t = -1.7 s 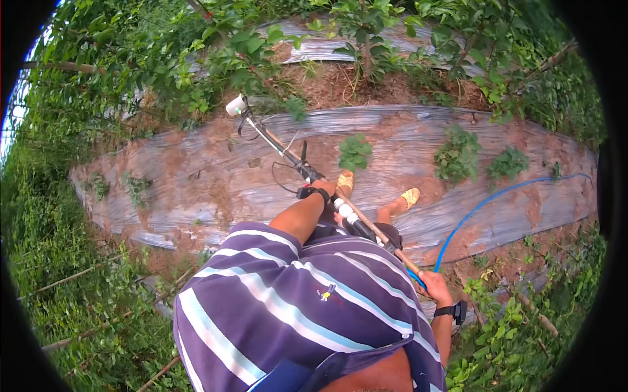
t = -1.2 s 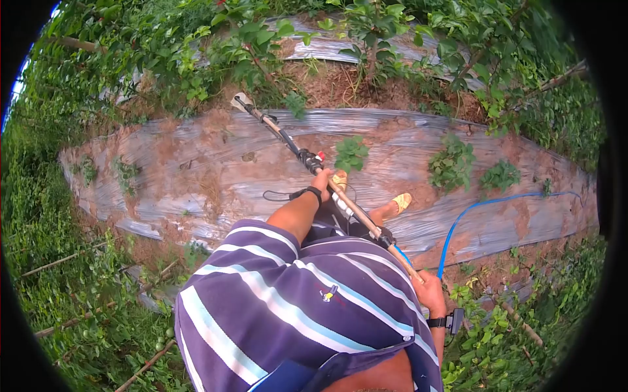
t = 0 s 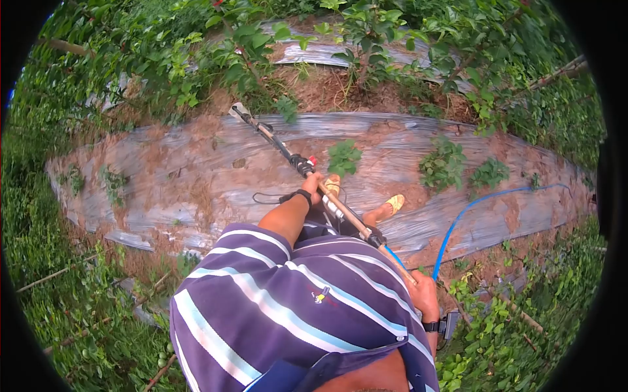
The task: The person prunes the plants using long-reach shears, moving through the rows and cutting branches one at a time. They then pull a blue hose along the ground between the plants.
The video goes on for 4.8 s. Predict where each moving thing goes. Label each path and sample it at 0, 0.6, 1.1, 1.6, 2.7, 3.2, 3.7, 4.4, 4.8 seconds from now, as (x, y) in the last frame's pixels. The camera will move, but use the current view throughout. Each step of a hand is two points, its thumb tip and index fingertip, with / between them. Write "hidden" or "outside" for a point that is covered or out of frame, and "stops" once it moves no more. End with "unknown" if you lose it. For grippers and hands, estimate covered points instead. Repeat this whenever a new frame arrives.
long pole tool with white head: (314, 178) (316, 181) (321, 183) (330, 185) (299, 165) (235, 155) (209, 165) (167, 170) (161, 169)
blue hose: (468, 206) (466, 206) (469, 208) (469, 205) (469, 199) (396, 169) (349, 197) (255, 227) (232, 202)
left hand: (324, 173)/(323, 175) (325, 176)/(322, 177) (328, 179)/(328, 181) (338, 184)/(336, 185) (307, 159)/(307, 162) (252, 151)/(254, 154) (227, 159)/(230, 162) (187, 167)/(191, 168) (174, 169)/(177, 171)
right hand: (403, 279)/(412, 282) (403, 280)/(411, 284) (408, 282)/(415, 286) (417, 278)/(418, 287) (411, 238)/(421, 240) (329, 217)/(342, 219) (286, 239)/(295, 239) (213, 258)/(221, 260) (194, 258)/(199, 262)

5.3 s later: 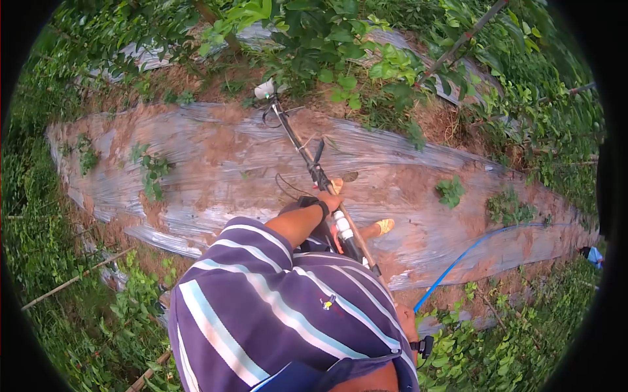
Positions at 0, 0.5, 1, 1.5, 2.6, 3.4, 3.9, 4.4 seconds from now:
long pole tool with white head: (327, 190) (321, 193) (325, 188) (319, 185) (330, 196) (341, 205) (340, 213) (336, 210)
blue hose: (463, 255) (463, 257) (468, 257) (461, 255) (460, 262) (464, 263) (464, 268) (472, 271)
left hand: (341, 197)/(333, 198) (340, 199)/(329, 201) (339, 193)/(339, 192) (336, 195)/(335, 189) (341, 193)/(340, 197) (348, 205)/(347, 206) (352, 212)/(341, 213) (346, 208)/(342, 205)
right hand: (397, 304)/(393, 315) (395, 303)/(393, 315) (394, 310)/(399, 313) (389, 312)/(395, 316) (392, 308)/(397, 311) (400, 312)/(402, 317) (408, 311)/(405, 320) (405, 314)/(411, 315)

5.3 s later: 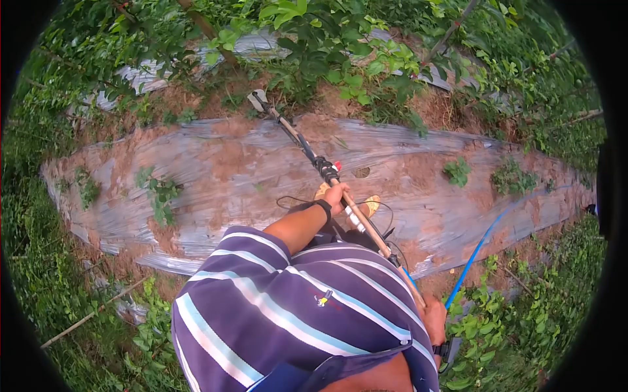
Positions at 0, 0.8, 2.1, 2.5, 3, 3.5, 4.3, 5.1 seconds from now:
long pole tool with white head: (337, 185) (326, 189) (358, 200) (356, 196) (297, 179) (225, 147) (213, 152) (192, 149)
blue hose: (481, 244) (464, 243) (475, 232) (473, 230) (468, 221) (396, 171) (397, 189) (313, 180)
left hand: (349, 187)/(346, 186) (339, 191)/(338, 188) (358, 198)/(348, 198) (356, 194)/(350, 195) (307, 173)/(307, 174) (237, 138)/(238, 142) (227, 165)/(231, 168) (194, 145)/(211, 157)
right hand: (414, 300)/(425, 305) (397, 311)/(407, 318) (430, 295)/(428, 304) (440, 283)/(439, 290) (411, 261)/(420, 262) (313, 205)/(332, 208) (306, 215)/(323, 216) (245, 224)/(261, 231)

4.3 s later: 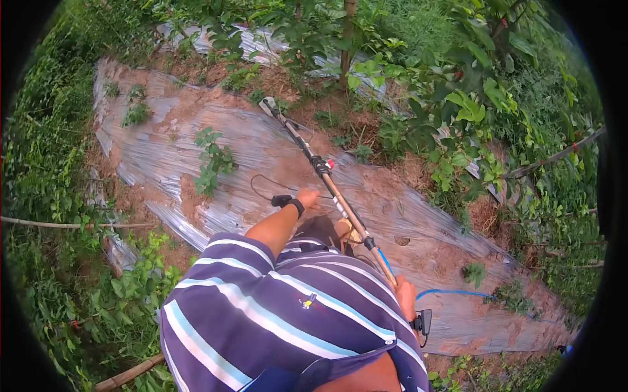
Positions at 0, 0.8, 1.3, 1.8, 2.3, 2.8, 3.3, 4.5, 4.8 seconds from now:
long pole tool with white head: (328, 182) (302, 162) (294, 168) (294, 172) (299, 191) (313, 217) (317, 199) (294, 187) (296, 190)
blue hose: (459, 292) (431, 272) (421, 271) (413, 259) (421, 284) (447, 305) (440, 286) (425, 281) (440, 288)
left hand: (321, 192)/(319, 194) (296, 153)/(300, 170) (294, 154)/(297, 162) (302, 163)/(299, 170) (305, 184)/(304, 186) (305, 188)/(299, 190) (318, 186)/(314, 189) (300, 178)/(296, 179) (301, 177)/(297, 178)
right hand: (387, 280)/(397, 286) (348, 274)/(359, 284) (314, 283)/(326, 294) (329, 294)/(335, 301) (333, 306)/(329, 313) (344, 311)/(333, 323) (348, 306)/(347, 312) (314, 294)/(323, 303) (320, 295)/(325, 305)

